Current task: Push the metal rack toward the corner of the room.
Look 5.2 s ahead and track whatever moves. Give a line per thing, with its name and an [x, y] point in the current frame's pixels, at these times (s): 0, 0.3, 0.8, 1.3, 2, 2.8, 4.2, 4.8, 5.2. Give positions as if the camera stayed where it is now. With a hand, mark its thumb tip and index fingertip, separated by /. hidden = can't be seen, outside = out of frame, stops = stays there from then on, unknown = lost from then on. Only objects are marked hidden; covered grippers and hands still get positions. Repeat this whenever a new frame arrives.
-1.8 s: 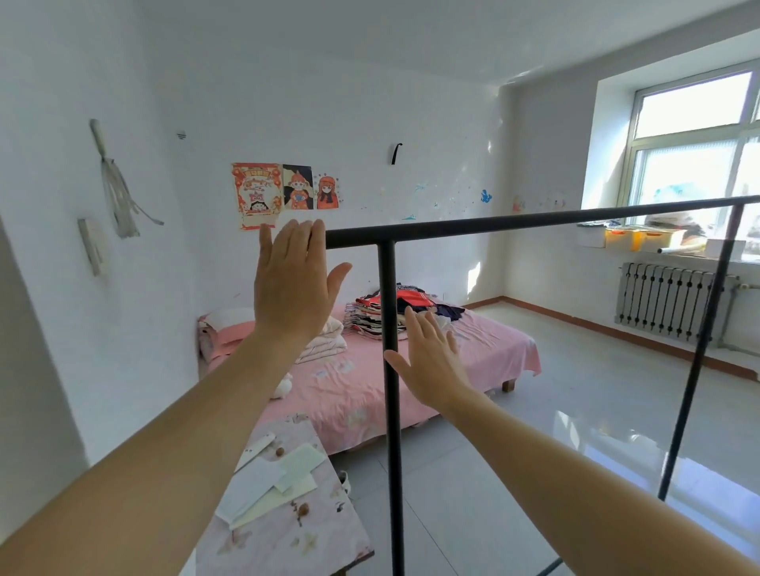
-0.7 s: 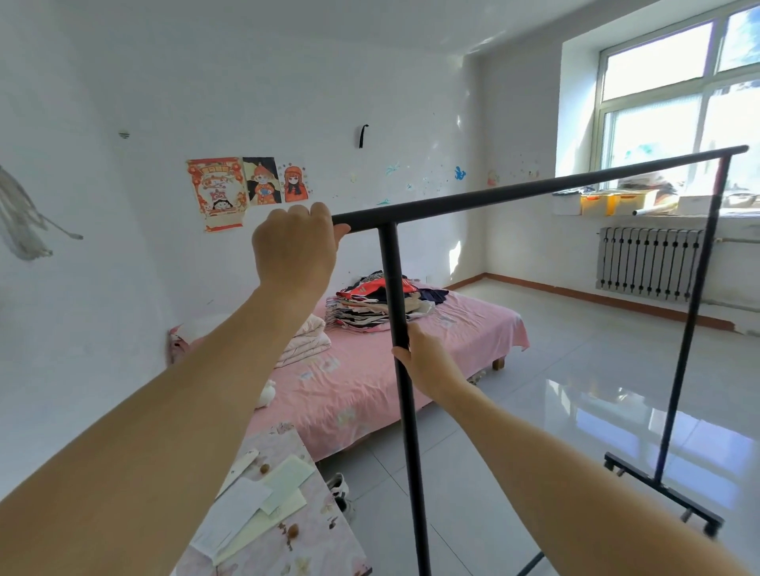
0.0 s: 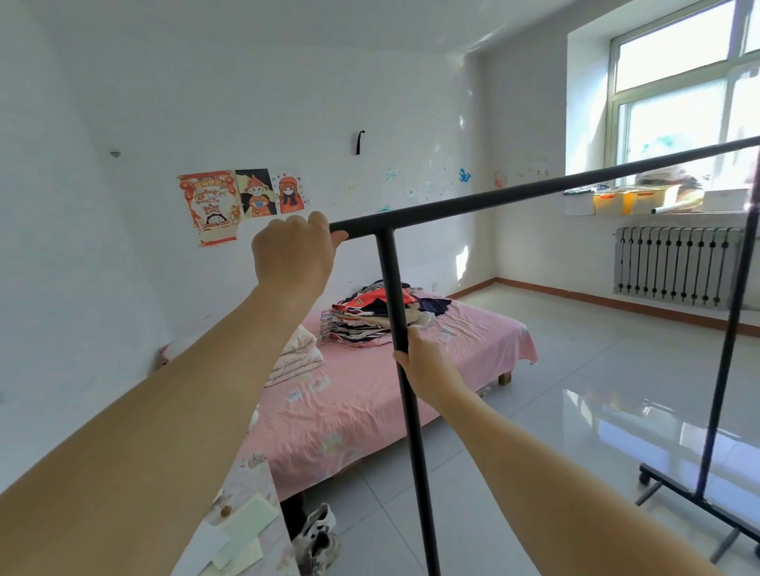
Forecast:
black metal clothes rack: [528, 191] [560, 183] [595, 173] [638, 161] [683, 149] [702, 144] [684, 145] [644, 151] [622, 155]
left hand: [342, 229]/[306, 234] [401, 214]/[366, 218] [469, 198]/[442, 206] [535, 182]/[512, 186] [587, 169]/[573, 172] [631, 159]/[613, 162] [622, 155]/[610, 156] [594, 159]/[584, 160] [575, 162]/[567, 164]
right hand: [396, 348]/[403, 342] [441, 323]/[445, 315] [494, 290]/[496, 287] [546, 261]/[551, 260] [593, 236]/[596, 235] [632, 214]/[635, 213] [629, 195]/[631, 196] [601, 195]/[604, 196] [583, 197]/[586, 196]

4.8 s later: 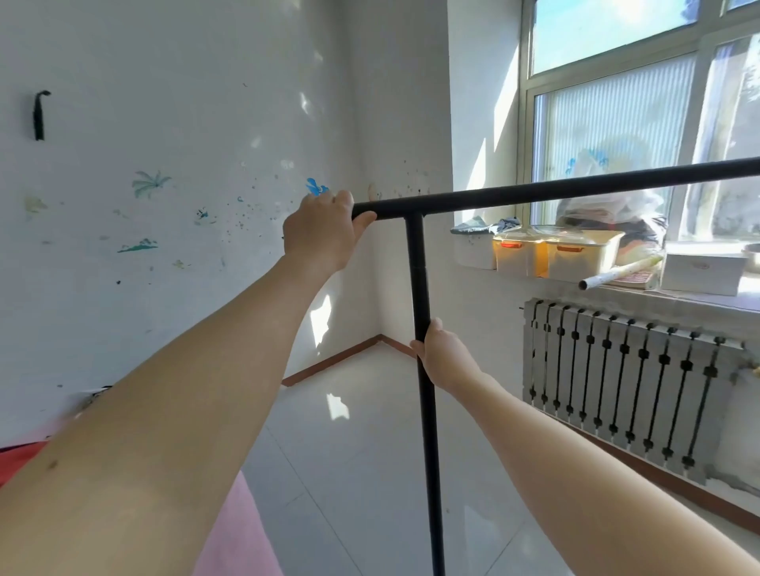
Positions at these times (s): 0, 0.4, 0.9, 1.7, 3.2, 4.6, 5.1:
black metal clothes rack: [558, 188] [510, 191] [490, 189] [444, 190] [357, 194] [280, 203] [252, 205]
left hand: [367, 208]/[338, 210] [355, 203]/[335, 207] [346, 199]/[332, 203] [335, 197]/[326, 200] [280, 200]/[274, 201] [211, 207]/[205, 209] [184, 211]/[177, 212]
right hand: [415, 339]/[428, 338] [395, 308]/[408, 302] [375, 278]/[385, 279] [356, 257]/[365, 256] [296, 241]/[302, 242] [229, 245]/[235, 245] [203, 248]/[211, 247]

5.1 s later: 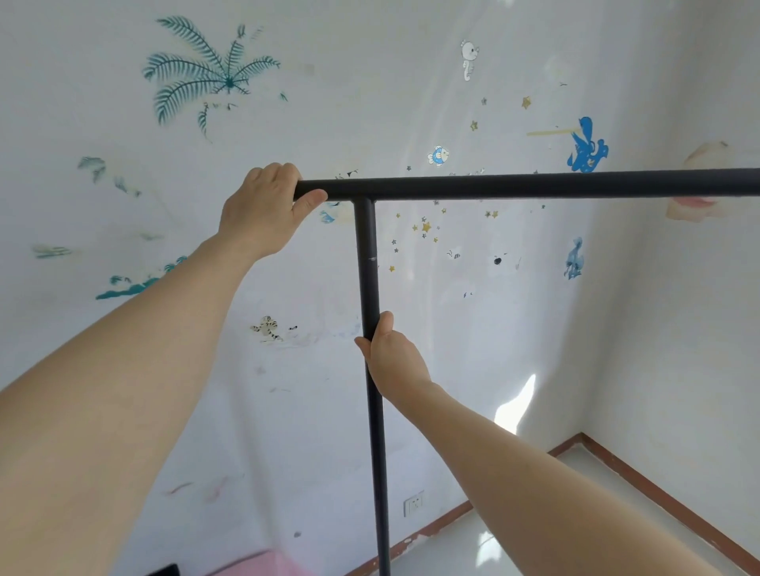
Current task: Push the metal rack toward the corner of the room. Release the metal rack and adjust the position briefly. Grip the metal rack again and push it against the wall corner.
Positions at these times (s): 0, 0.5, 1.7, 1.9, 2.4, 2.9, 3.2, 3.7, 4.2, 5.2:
black metal clothes rack: [540, 185] [441, 187] [383, 190] [754, 167] stops
left hand: [318, 187]/[289, 190] [223, 191]/[199, 192] [172, 220]/[132, 179] [179, 241]/[154, 210] [326, 338]/[336, 342] [666, 472]/[677, 478] outside outside outside outside
right hand: [361, 334]/[383, 326] [281, 338]/[303, 334] [233, 346]/[248, 324] [269, 350]/[280, 329] [444, 412]/[429, 393] outside outside outside outside outside

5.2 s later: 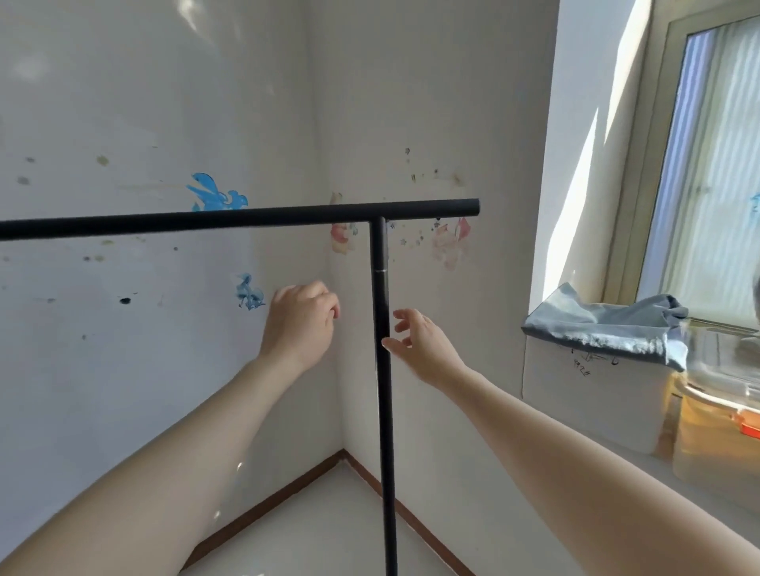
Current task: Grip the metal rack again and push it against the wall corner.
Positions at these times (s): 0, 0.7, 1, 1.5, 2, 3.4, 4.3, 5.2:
black metal clothes rack: [214, 219] [142, 228] [159, 224] [191, 219] [176, 217] [183, 212] [187, 214] [211, 209]
left hand: [322, 304]/[332, 315] [286, 223]/[276, 200] [298, 213]/[274, 211] [294, 210]/[272, 209] [285, 207]/[267, 206] [266, 202]/[254, 201] [264, 203]/[253, 202] [274, 201]/[266, 201]
right hand: [385, 337]/[395, 313] [374, 348]/[385, 334] [369, 330]/[377, 324] [355, 308]/[360, 304] [338, 290]/[343, 286] [307, 263]/[308, 260] [300, 260]/[301, 256] [310, 258]/[311, 253]

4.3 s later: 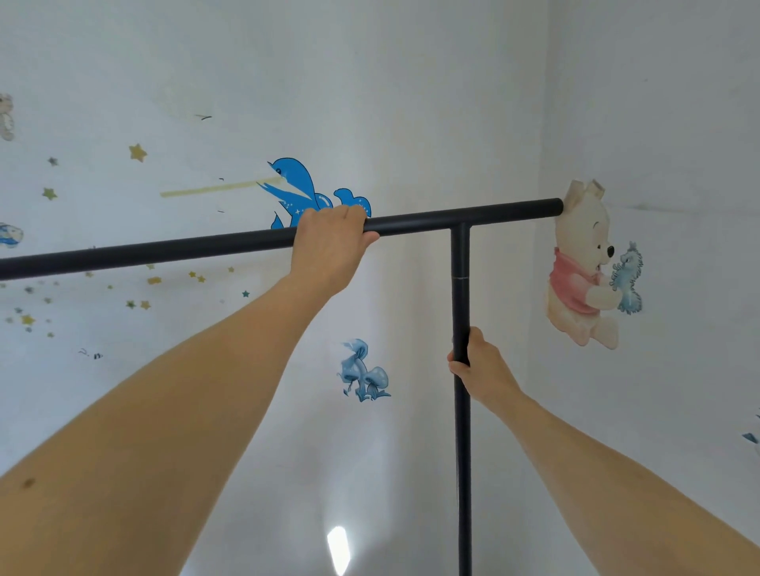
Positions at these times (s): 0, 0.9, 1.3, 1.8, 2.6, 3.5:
black metal clothes rack: [267, 240] [307, 233] [308, 235] [309, 236] [303, 237] [293, 240]
left hand: [372, 226]/[350, 224] [404, 218]/[388, 220] [404, 221]/[388, 221] [404, 224]/[388, 222] [404, 234]/[389, 220] [411, 256]/[399, 205]
right hand: [454, 360]/[459, 347] [484, 355]/[488, 342] [483, 355]/[488, 342] [487, 363]/[495, 349] [486, 365]/[495, 349] [489, 359]/[499, 336]

